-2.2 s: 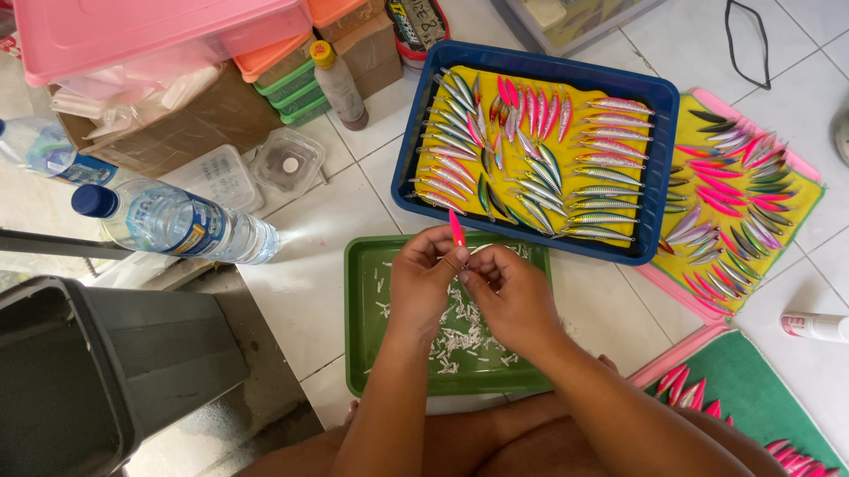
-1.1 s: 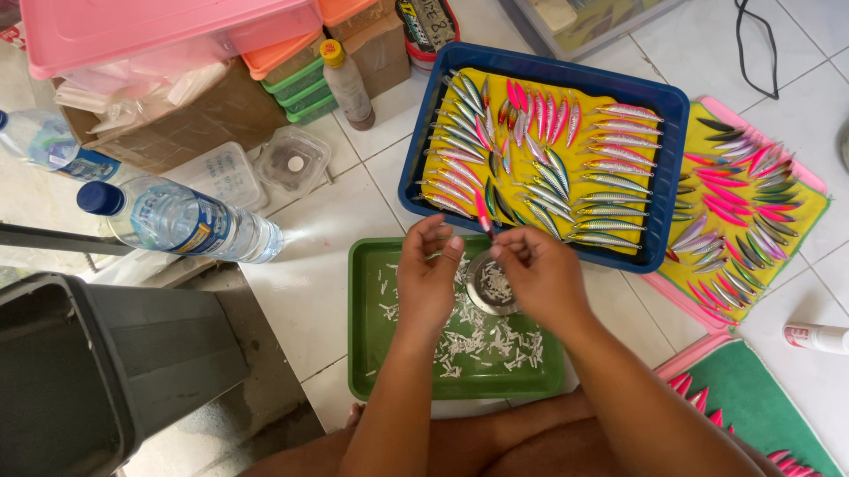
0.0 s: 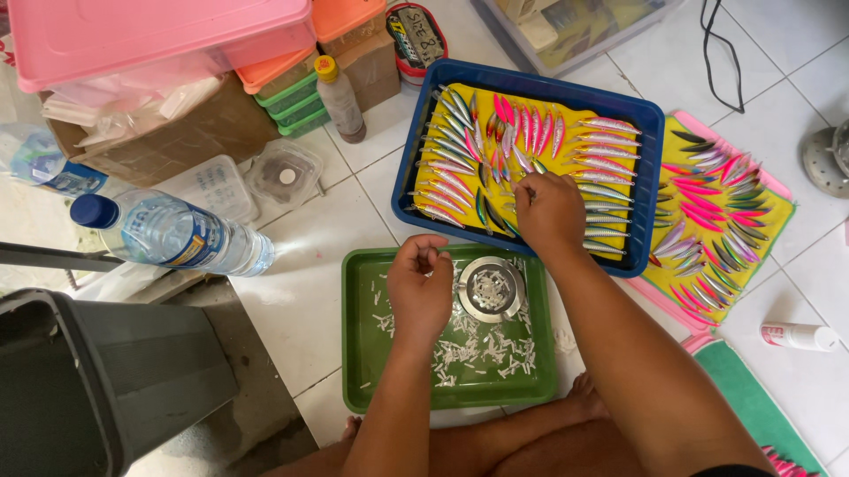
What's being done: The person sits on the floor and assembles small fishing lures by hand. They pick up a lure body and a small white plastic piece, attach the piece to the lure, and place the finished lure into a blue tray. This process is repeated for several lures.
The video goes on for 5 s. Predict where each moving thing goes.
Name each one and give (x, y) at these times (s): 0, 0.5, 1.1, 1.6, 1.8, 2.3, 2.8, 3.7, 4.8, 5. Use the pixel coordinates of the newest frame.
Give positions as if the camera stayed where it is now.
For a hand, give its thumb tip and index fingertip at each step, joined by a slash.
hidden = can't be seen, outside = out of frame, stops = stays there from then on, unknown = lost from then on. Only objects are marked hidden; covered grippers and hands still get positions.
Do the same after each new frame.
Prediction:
purple and white fishing lure: (507, 140) (507, 140) (521, 157) (488, 266) (482, 270) (490, 275) (496, 280) (494, 280) stops
left hand: (443, 260)/(446, 247) (452, 261)/(456, 252) (455, 260)/(457, 250) (495, 266)/(494, 255) (482, 272)/(481, 251) (492, 279)/(490, 259) (496, 288)/(496, 273) (498, 288)/(495, 275) (494, 283)/(493, 274) (489, 276)/(488, 261)
right hand: (521, 188)/(520, 195) (534, 175)/(534, 172) (532, 162)/(534, 160) (508, 267)/(504, 261) (503, 276)/(500, 263) (507, 278)/(507, 277) (513, 276)/(513, 277) (512, 273)/(517, 270) (512, 269)/(513, 266) (512, 272)/(506, 274)

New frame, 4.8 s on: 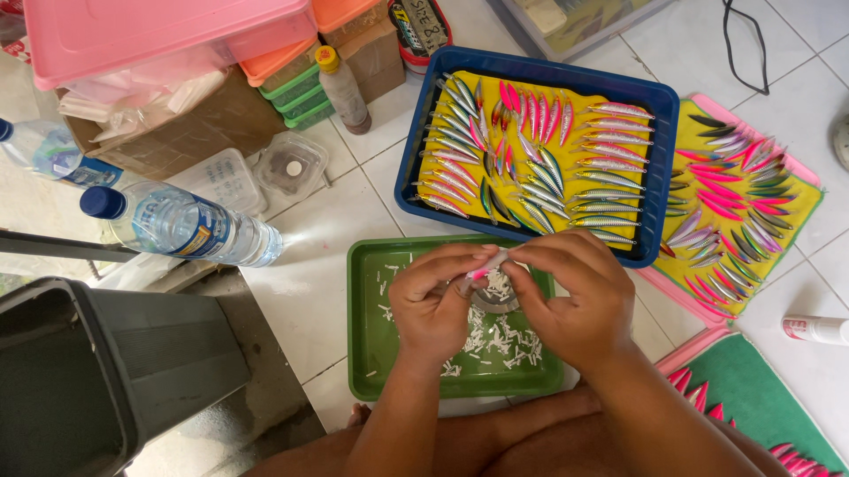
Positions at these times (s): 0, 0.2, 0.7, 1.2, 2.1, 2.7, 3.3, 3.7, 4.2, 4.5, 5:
purple and white fishing lure: (487, 269) (483, 266) (486, 266) (485, 262) (486, 258) (462, 252) (459, 253) (477, 259) stops
left hand: (489, 272)/(488, 262) (484, 265)/(484, 249) (485, 263)/(489, 249) (485, 261)/(487, 245) (488, 259)/(488, 244) (471, 260)/(478, 241) (454, 255)/(469, 241) (477, 264)/(489, 248) (480, 263)/(490, 253) (481, 264)/(494, 256) (488, 267)/(494, 252)
right hand: (508, 258)/(508, 254) (508, 261)/(501, 262) (506, 273)/(502, 274) (503, 271)/(500, 275) (506, 269)/(505, 267) (517, 278)/(518, 269) (497, 270)/(501, 267) (500, 266)/(497, 272) stops

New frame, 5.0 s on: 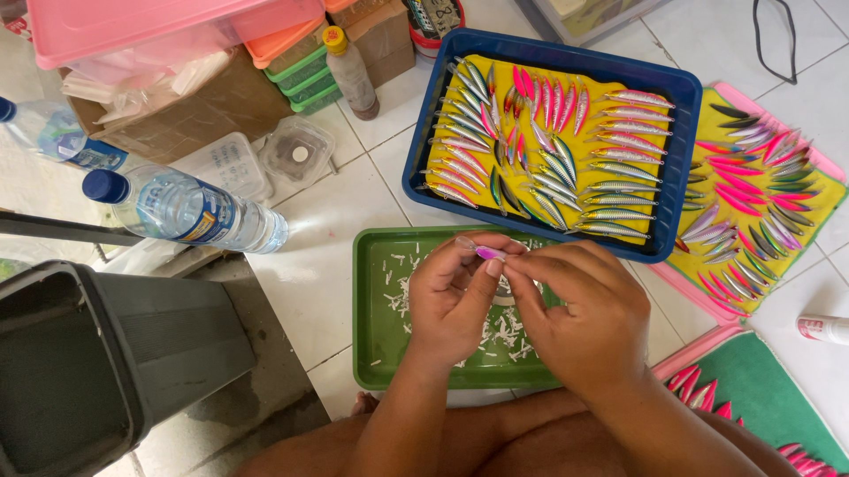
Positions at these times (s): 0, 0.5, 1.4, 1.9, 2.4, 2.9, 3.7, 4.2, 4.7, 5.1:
purple and white fishing lure: (490, 253) (484, 253) (486, 253) (485, 253) (480, 249) (479, 249) (473, 257) (481, 268) stops
left hand: (499, 260)/(506, 245) (489, 262)/(497, 236) (489, 259)/(498, 238) (491, 257)/(501, 240) (487, 254)/(496, 236) (485, 252)/(496, 236) (471, 264)/(494, 242) (476, 270)/(502, 249) stops
right hand: (516, 258)/(510, 265) (506, 261)/(502, 258) (508, 259)/(507, 258) (507, 260)/(504, 260) (498, 264)/(498, 256) (498, 270)/(494, 259) (472, 295)/(481, 280) (481, 301)/(512, 281) (482, 306)/(491, 302) (483, 301)/(496, 288)

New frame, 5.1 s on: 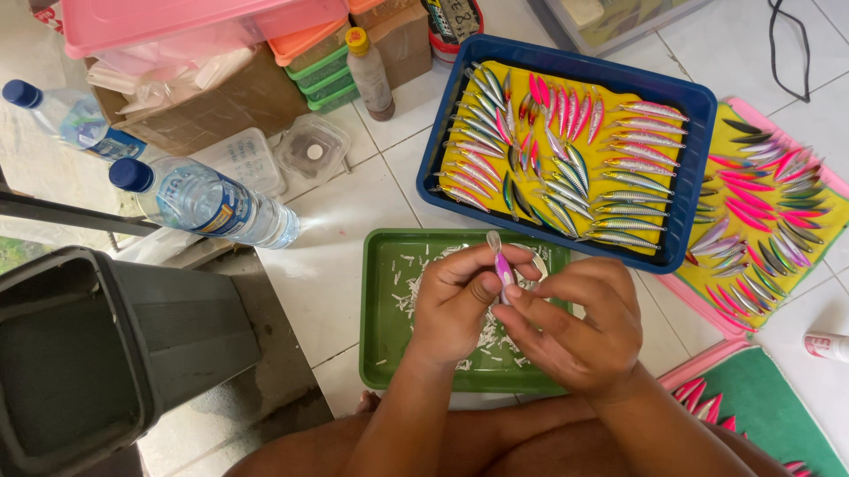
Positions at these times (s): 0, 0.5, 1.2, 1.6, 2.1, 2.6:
purple and white fishing lure: (504, 272) (506, 271) (489, 246) (500, 263) (544, 194) (530, 196)
left hand: (498, 275)/(525, 257) (507, 274)/(528, 259) (498, 247)/(493, 241) (515, 274)/(505, 247) (510, 260)/(495, 229) (516, 265)/(503, 238)
right hand: (499, 304)/(514, 291) (504, 292)/(520, 282) (515, 262)/(515, 238) (523, 262)/(517, 247) (559, 216)/(558, 207) (542, 211)/(544, 207)

